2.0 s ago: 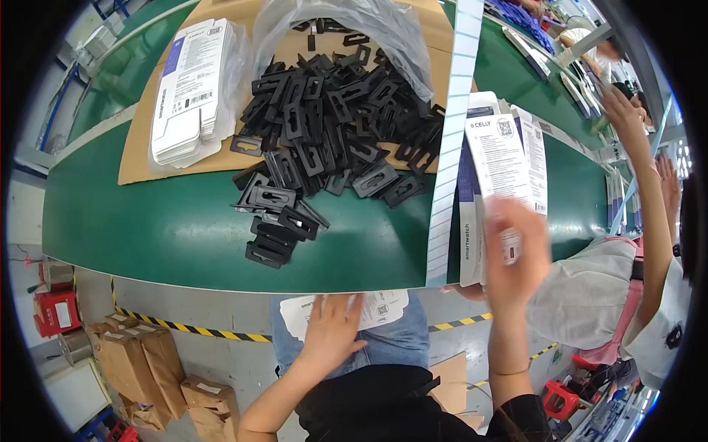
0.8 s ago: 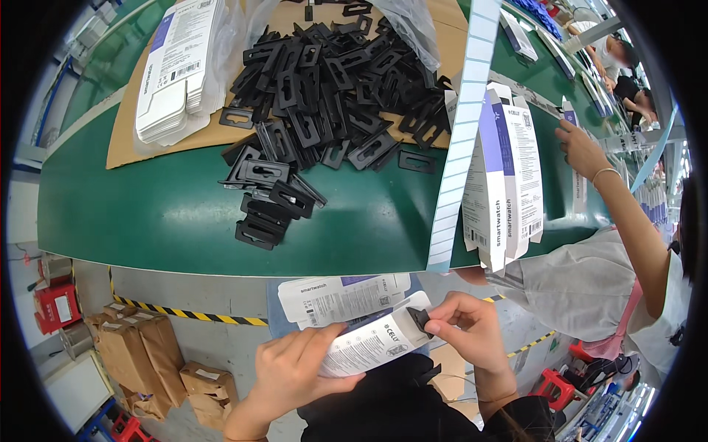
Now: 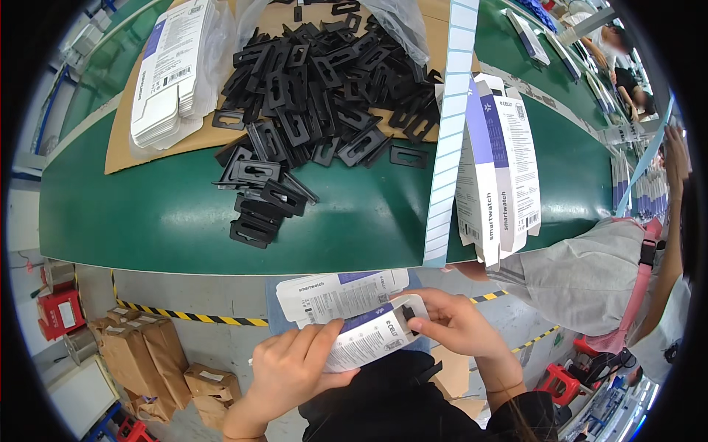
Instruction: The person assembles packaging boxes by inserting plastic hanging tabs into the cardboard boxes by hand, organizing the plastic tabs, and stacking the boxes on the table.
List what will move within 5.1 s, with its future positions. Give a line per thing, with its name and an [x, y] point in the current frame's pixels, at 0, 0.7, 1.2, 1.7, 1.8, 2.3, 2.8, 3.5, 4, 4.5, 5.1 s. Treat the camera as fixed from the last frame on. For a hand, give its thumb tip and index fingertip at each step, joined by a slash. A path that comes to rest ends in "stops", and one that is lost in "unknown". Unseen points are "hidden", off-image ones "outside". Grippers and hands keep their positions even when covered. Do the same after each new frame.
white and purple smartwatch box: [352, 341] [376, 336] [548, 278] [521, 155] [521, 155] [521, 155] hidden hidden hidden hidden hidden
white and purple smartwatch box: [343, 295] [343, 295] [343, 295] [346, 293] [352, 292] [352, 309] [355, 343] [355, 339] [371, 326] [436, 320] [513, 165]
black plastic hanging tab: [409, 317] [422, 308] hidden hidden hidden hidden hidden hidden hidden hidden hidden
black plastic hanging tab: [408, 157] [408, 157] [408, 157] [408, 157] [408, 157] [391, 224] [414, 315] [411, 319] [417, 303] [478, 293] hidden
left hand: [356, 368]/[335, 327] [369, 366]/[344, 326] [488, 333]/[481, 284] [359, 314]/[345, 266] [360, 314]/[348, 263] [362, 329]/[344, 277] [365, 364]/[345, 322] [365, 365]/[343, 322] [373, 356]/[354, 312] [413, 337]/[388, 311] [356, 317]/[348, 269]
right hand: [409, 331]/[396, 300] [423, 319]/[413, 296] [484, 317]/[560, 276] [432, 248]/[406, 216] [390, 217]/[362, 180] [400, 239]/[407, 225] [414, 321]/[416, 311] [409, 324]/[403, 296] [417, 319]/[409, 287] [454, 331]/[486, 268] [494, 153]/[499, 128]

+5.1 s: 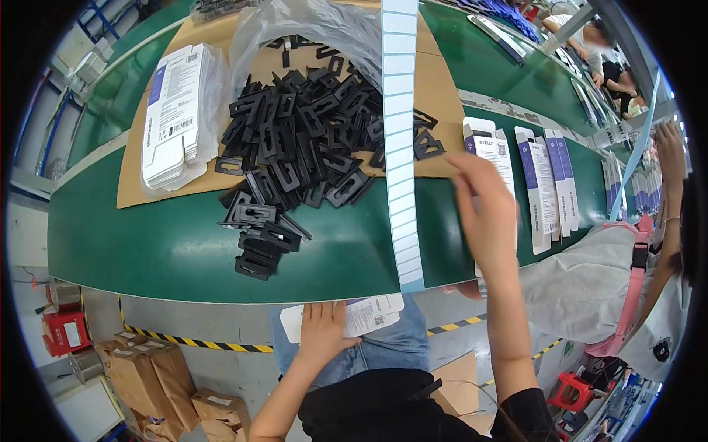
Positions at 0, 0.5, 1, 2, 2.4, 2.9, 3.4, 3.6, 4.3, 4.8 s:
white and purple smartwatch box: [348, 317] [351, 356] [346, 345] [355, 359] [350, 354] [350, 348] [350, 345] [357, 344] [474, 219] [492, 180]
white and purple smartwatch box: hidden [331, 307] [331, 307] [331, 307] [331, 307] [331, 307] [331, 307] [331, 307] [347, 317] [355, 317]
black plastic hanging tab: hidden [465, 291] [408, 354] [407, 334] [405, 332] [392, 325] [390, 321] [394, 319] [468, 153] hidden
left hand: [359, 339]/[349, 295] [360, 386]/[343, 334] [362, 379]/[337, 321] [364, 380]/[339, 349] [360, 374]/[336, 345] [354, 368]/[336, 336] [356, 367]/[336, 333] [361, 368]/[338, 336] [373, 341]/[367, 303] [361, 339]/[352, 291]
right hand: [478, 180]/[482, 156] [444, 309]/[459, 295] [405, 373]/[417, 361] [408, 340]/[412, 331] [405, 339]/[410, 326] [394, 335]/[389, 316] [393, 329]/[389, 308] [393, 329]/[390, 310] [492, 228]/[501, 202] [441, 147]/[437, 132]

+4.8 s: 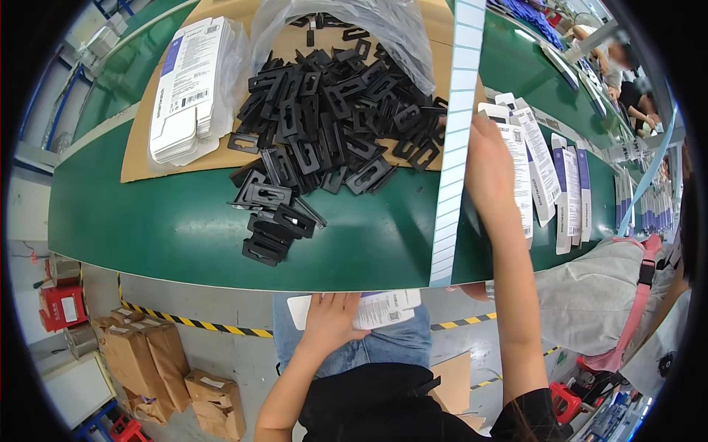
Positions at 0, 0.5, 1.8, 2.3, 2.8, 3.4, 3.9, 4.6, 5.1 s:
white and purple smartwatch box: [358, 311] [358, 343] [356, 344] [354, 345] [367, 338] [497, 185] [509, 177] stops
white and purple smartwatch box: hidden [351, 306] [351, 306] [351, 306] [351, 306] [357, 310] [358, 310] [350, 334] [348, 338]
black plastic hanging tab: hidden [459, 311] [406, 328] [403, 324] [384, 316] [500, 117] hidden hidden hidden
black plastic hanging tab: hidden [422, 159] [422, 159] [422, 159] [422, 159] [422, 159] [424, 166] [416, 335] [415, 325]
left hand: [361, 332]/[355, 283] [364, 365]/[349, 321] [361, 366]/[345, 328] [360, 368]/[344, 331] [382, 366]/[360, 325] [376, 329]/[371, 290] [364, 332]/[358, 285] [367, 368]/[350, 305] [363, 364]/[345, 310]
right hand: [459, 142]/[456, 127] [461, 317]/[477, 306] [408, 333]/[417, 313] [402, 330]/[396, 308] [403, 377]/[427, 329] [515, 209]/[523, 192] [441, 166]/[439, 147] [412, 351]/[423, 336] [414, 336]/[423, 326]

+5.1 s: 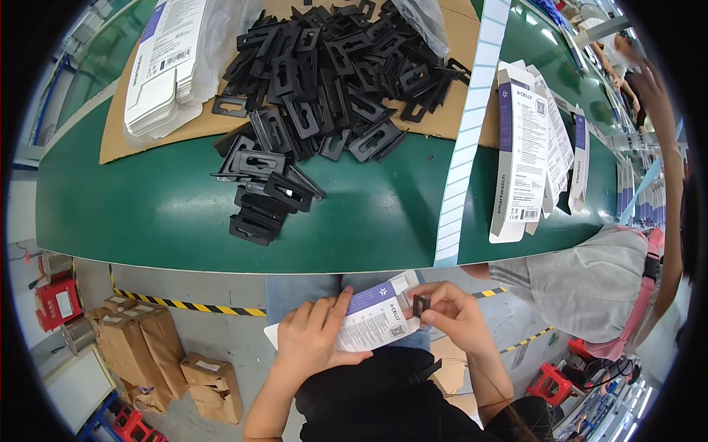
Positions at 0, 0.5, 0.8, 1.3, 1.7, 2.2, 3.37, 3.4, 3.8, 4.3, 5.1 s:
white and purple smartwatch box: [350, 322] [360, 334] [355, 333] [350, 319] [350, 316] [348, 319] [360, 324] [360, 324] [353, 353] [536, 143] [517, 149]
stack of flat smartwatch boxes: [166, 61] [166, 61] [166, 61] [166, 61] [166, 61] [166, 61] [166, 61] [166, 61] [166, 61] [166, 61] [187, 47]
black plastic hanging tab: [420, 306] [409, 302] [407, 307] [393, 293] [399, 289] [395, 297] [391, 289] [392, 290] [367, 328] hidden hidden
left hand: [365, 348]/[346, 290] [368, 359]/[341, 319] [363, 357]/[337, 319] [357, 344]/[334, 302] [357, 342]/[333, 299] [354, 342]/[331, 298] [370, 344]/[342, 314] [369, 344]/[341, 318] [372, 364]/[340, 340] [239, 186]/[205, 147] [211, 74]/[158, 40]
right hand: [420, 318]/[429, 308] [409, 313]/[412, 306] [408, 317]/[412, 311] [391, 304]/[393, 275] [398, 301]/[388, 283] [394, 306]/[391, 279] [394, 292]/[395, 273] [395, 294]/[395, 275] [365, 385]/[370, 342] [557, 167]/[564, 150] [500, 260]/[527, 228]

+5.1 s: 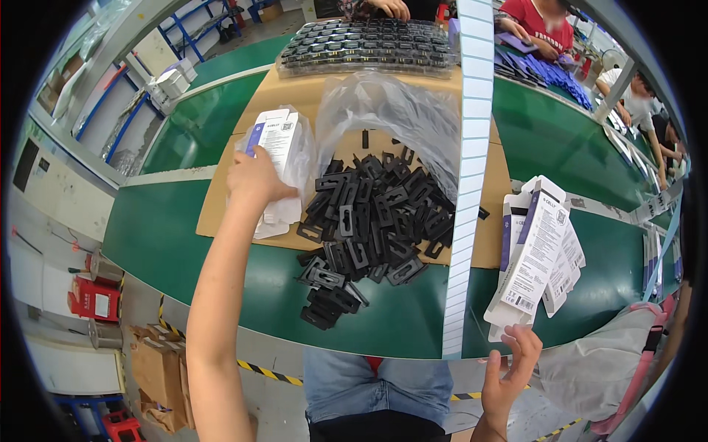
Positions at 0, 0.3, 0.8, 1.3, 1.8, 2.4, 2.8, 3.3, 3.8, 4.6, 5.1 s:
stack of flat smartwatch boxes: [272, 166] [263, 167] [276, 166] [286, 165] [248, 156] [345, 386] [385, 371] [378, 376] [369, 376] stops
small clear plastic bag: [301, 171] [301, 171] [301, 171] [248, 167] [290, 165] [383, 390] [354, 410] [224, 260] [241, 184] [260, 164] [264, 164]
large translucent plastic bag: [393, 110] [393, 110] [393, 110] [393, 110] [393, 110] [393, 110] [393, 110] [393, 110] [393, 110] [400, 125] [396, 121]
left hand: [291, 193]/[248, 151] [282, 196]/[246, 152] [274, 158]/[265, 170] [269, 149]/[282, 182] [233, 193]/[250, 173] [337, 394]/[348, 376] [359, 376]/[371, 358] [359, 382]/[371, 352] [316, 324]/[327, 308] [295, 156]/[288, 136] [375, 389]/[386, 373]
right hand: [494, 353]/[516, 328] [486, 353]/[505, 328] [383, 378]/[385, 352] [301, 196]/[306, 176] [289, 272]/[299, 214] [364, 377]/[371, 336] [366, 421]/[344, 394] [277, 265]/[274, 245] [291, 168]/[288, 146] [336, 133]/[345, 128] [408, 270]/[406, 260]

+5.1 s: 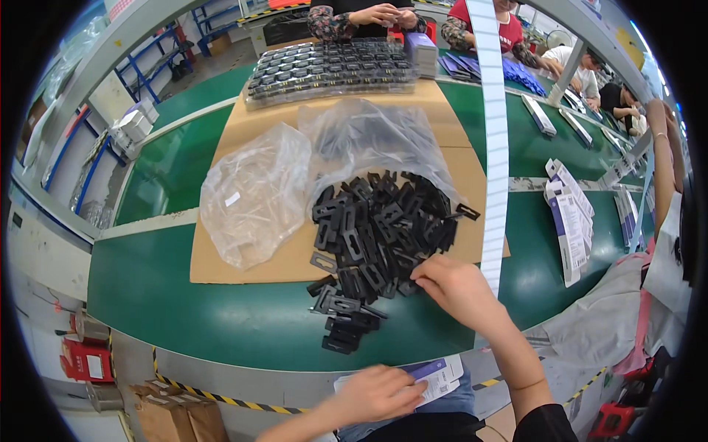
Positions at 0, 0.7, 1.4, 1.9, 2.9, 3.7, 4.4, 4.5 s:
white and purple smartwatch box: [407, 382] [411, 387] [414, 396] [411, 400] [410, 397] [449, 384] [512, 277] [512, 277]
black plastic hanging tab: hidden [420, 276] [458, 388] [451, 393] [441, 392] [471, 382] hidden hidden
left hand: [411, 395]/[420, 378] [413, 414]/[404, 373] [414, 427]/[398, 393] [413, 431]/[395, 401] [412, 428]/[396, 397] [430, 422]/[408, 404] [419, 416]/[410, 374] [416, 415]/[406, 372]
right hand: [421, 278]/[417, 270] [426, 284]/[430, 279] [461, 400]/[464, 390] [454, 399]/[456, 396] [443, 399]/[439, 381] [469, 397]/[473, 372] [489, 323]/[495, 307] [442, 337]/[444, 327]

